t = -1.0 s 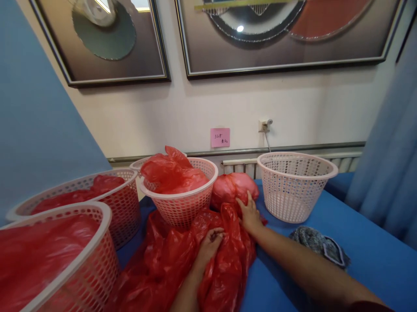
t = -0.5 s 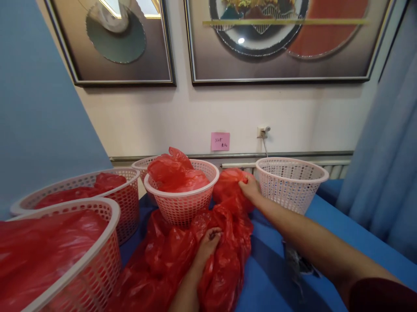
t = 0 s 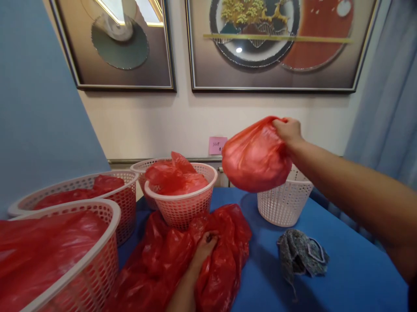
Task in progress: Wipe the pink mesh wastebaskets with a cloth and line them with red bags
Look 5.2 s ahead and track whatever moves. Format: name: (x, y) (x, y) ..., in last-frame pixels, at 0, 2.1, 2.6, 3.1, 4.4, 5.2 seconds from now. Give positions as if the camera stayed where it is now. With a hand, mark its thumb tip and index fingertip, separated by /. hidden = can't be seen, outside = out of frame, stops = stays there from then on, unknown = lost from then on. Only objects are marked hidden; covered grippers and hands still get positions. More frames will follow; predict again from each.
pink mesh wastebasket: (284, 198) (284, 198) (278, 193) (219, 184) (227, 175) (227, 175)
filled red plastic bag: (256, 158) (224, 167) stops
right hand: (272, 126)/(271, 127) (214, 200)/(211, 186) (280, 187)/(283, 189) (223, 178)/(225, 178) (298, 226)/(295, 220) (393, 197)/(336, 194)

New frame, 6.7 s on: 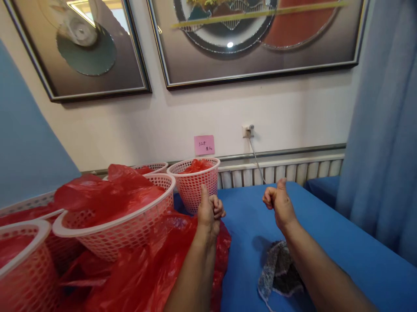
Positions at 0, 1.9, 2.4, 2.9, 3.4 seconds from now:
pink mesh wastebasket: (195, 184) (204, 176) (238, 196) (265, 212) (269, 216)
filled red plastic bag: (196, 171) (196, 171) (196, 171) (252, 208) (256, 212)
left hand: (201, 183)/(215, 208) (204, 172)/(206, 174) (241, 231)/(237, 222) (257, 249)/(249, 233) (255, 256)/(252, 240)
right hand: (284, 179)/(269, 203) (252, 242)/(249, 241) (278, 229)/(277, 213) (261, 247)/(266, 215) (283, 232)/(281, 206)

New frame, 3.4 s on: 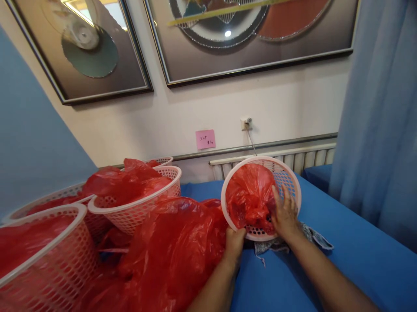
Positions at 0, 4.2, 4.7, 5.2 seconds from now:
pink mesh wastebasket: (262, 198) (252, 191) (259, 195) (268, 199)
filled red plastic bag: (251, 195) (203, 175) stops
left hand: (249, 228)/(247, 217) (242, 215)/(244, 224) unknown
right hand: (274, 210)/(272, 189) (289, 186)/(294, 169) (315, 203)/(312, 199) (322, 205)/(319, 205)

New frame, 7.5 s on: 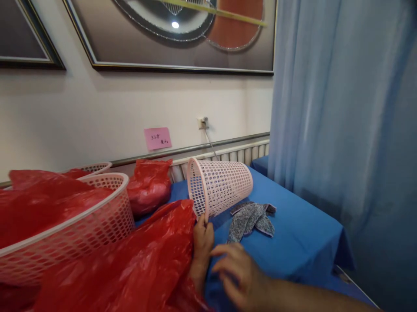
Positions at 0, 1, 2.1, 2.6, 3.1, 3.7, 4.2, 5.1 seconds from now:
pink mesh wastebasket: (219, 186) (226, 192) (232, 196) (227, 194) (222, 191) (219, 189) stops
pile of loose red plastic bags: (134, 264) outside outside outside (118, 266) stops
grey cloth: (250, 220) (250, 220) (250, 220) (250, 220) (250, 220) (274, 224) (278, 218) (279, 214)
left hand: (211, 218)/(213, 218) (221, 223)/(219, 223) (230, 237)/(229, 230) unknown
right hand: (218, 276)/(212, 268) (135, 298)/(149, 259) outside/(161, 261) (128, 300)/(149, 247) (232, 252)/(222, 246) (280, 201)/(275, 212) (288, 190)/(286, 187) (284, 208)/(286, 207)

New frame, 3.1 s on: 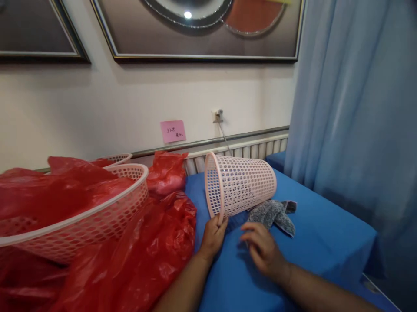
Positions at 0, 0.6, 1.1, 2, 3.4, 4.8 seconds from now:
pink mesh wastebasket: (238, 184) (236, 182) (234, 182) (234, 183) (234, 184) (224, 181)
grey cloth: (272, 215) (296, 221) (300, 215) (302, 211) (289, 218) (228, 207)
left hand: (229, 217)/(231, 215) (225, 210)/(223, 207) (222, 210)/(219, 205) (220, 211)/(220, 206) (223, 216)/(220, 209) (224, 221)/(225, 221)
right hand: (251, 246)/(240, 239) (303, 197)/(296, 209) (312, 186)/(309, 183) (307, 205)/(309, 204) (294, 225)/(285, 209) (222, 233)/(219, 210)

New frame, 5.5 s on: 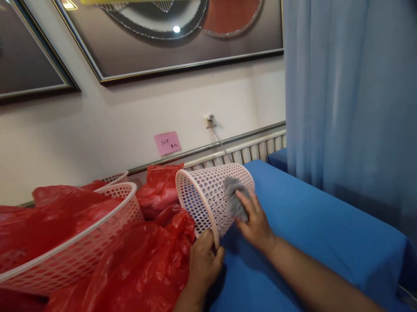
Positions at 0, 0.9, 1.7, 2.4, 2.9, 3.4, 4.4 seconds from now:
pink mesh wastebasket: (214, 198) (224, 192) (221, 197) (222, 195) (224, 195) (218, 199) hidden
grey cloth: (237, 198) (222, 229) (243, 206) (258, 196) (226, 224) (238, 208) (248, 205)
left hand: (219, 247)/(222, 248) (223, 242)/(222, 226) (220, 245)/(224, 249) (216, 244)/(225, 243) (218, 241)/(216, 251) (217, 253)/(225, 237) unknown
right hand: (238, 215)/(237, 194) (227, 254)/(214, 235) (247, 208)/(243, 193) (258, 192)/(259, 181) (234, 241)/(224, 221) (240, 223)/(235, 202) (249, 206)/(247, 191)

